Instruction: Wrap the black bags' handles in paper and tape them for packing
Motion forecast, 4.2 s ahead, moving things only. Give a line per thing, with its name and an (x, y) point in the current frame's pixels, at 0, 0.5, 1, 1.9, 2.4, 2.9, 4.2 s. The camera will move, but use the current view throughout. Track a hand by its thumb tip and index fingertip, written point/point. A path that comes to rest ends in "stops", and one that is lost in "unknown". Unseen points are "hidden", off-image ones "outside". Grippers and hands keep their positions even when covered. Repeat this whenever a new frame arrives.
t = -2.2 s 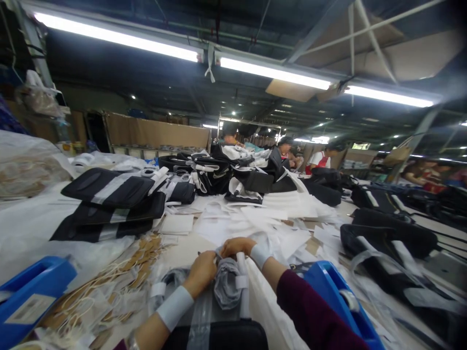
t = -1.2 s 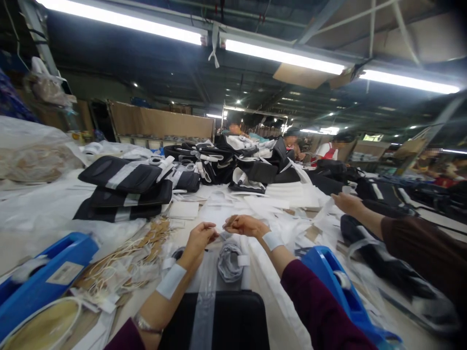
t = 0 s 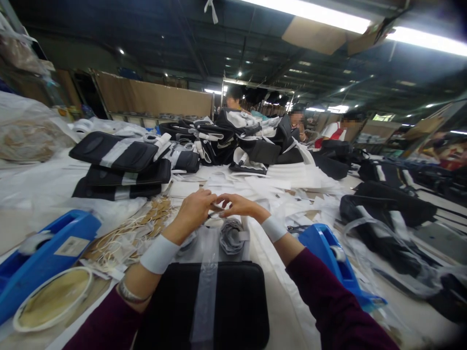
black bag with wrapped handles: (208, 284) (208, 284) (208, 284) (207, 284) (218, 281) (217, 283) (218, 266)
small brown tag: (232, 200) (239, 197) (242, 193) hidden hidden (230, 217) (230, 217)
left hand: (213, 207)/(215, 209) (226, 220)/(232, 221) (228, 219)/(230, 219) (238, 232)/(251, 232) (265, 260)/(254, 270) (265, 258)/(255, 269) (254, 240)/(242, 249)
right hand: (221, 218)/(215, 207) (232, 204)/(228, 205) (235, 198)/(230, 200) (258, 296)/(263, 271) (258, 321)/(266, 284) (247, 294)/(260, 261) (270, 214)/(275, 200)

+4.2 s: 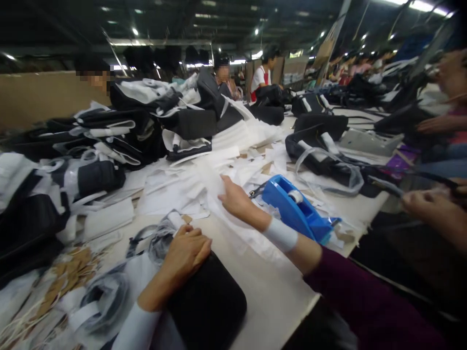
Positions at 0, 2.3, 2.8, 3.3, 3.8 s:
black bag with wrapped handles: (186, 292) hidden (204, 278) (173, 344) (164, 332)

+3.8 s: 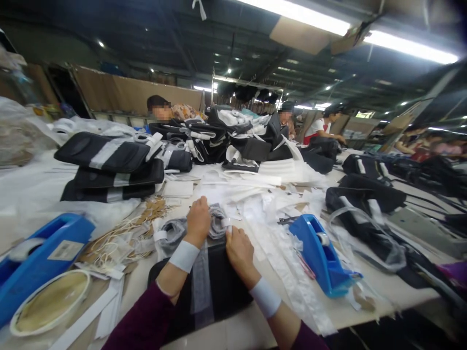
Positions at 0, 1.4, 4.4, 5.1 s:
black bag with wrapped handles: (201, 272) (175, 312) (221, 253) (207, 289)
white paper strip: hidden hidden (170, 197) (152, 296)
right hand: (229, 233)/(231, 234) (167, 267)/(149, 258) (159, 300)/(177, 285) (165, 279)/(180, 280)

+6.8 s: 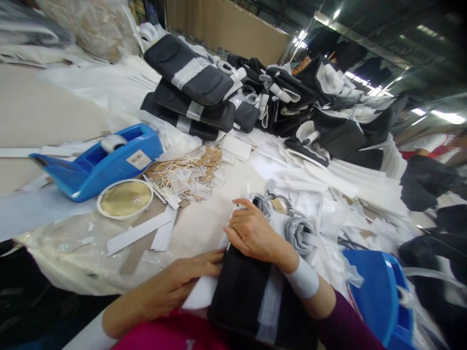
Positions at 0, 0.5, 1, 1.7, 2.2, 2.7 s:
white paper strip: (212, 272) (221, 255) (221, 245) hidden hidden hidden
left hand: (211, 279)/(230, 279) (221, 264)/(217, 268) (223, 261)/(223, 269) (244, 262)/(236, 239) (246, 249)/(232, 223) (252, 265)/(242, 235)
right hand: (224, 229)/(237, 242) (228, 237)/(235, 242) (218, 254)/(235, 251) (217, 240)/(233, 245) (421, 241)/(410, 218) (343, 301)/(323, 276)

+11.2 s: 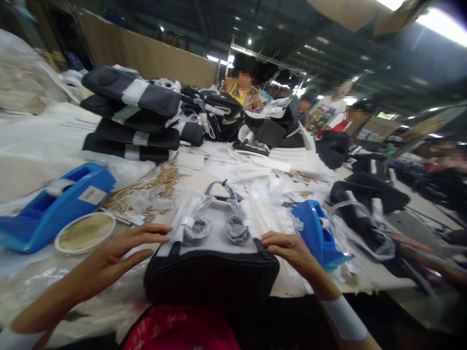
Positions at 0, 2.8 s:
black bag with wrapped handles: (213, 255) (219, 236)
left hand: (151, 251)/(168, 240) (170, 252)/(167, 259)
right hand: (268, 250)/(262, 249) (258, 241)/(257, 242)

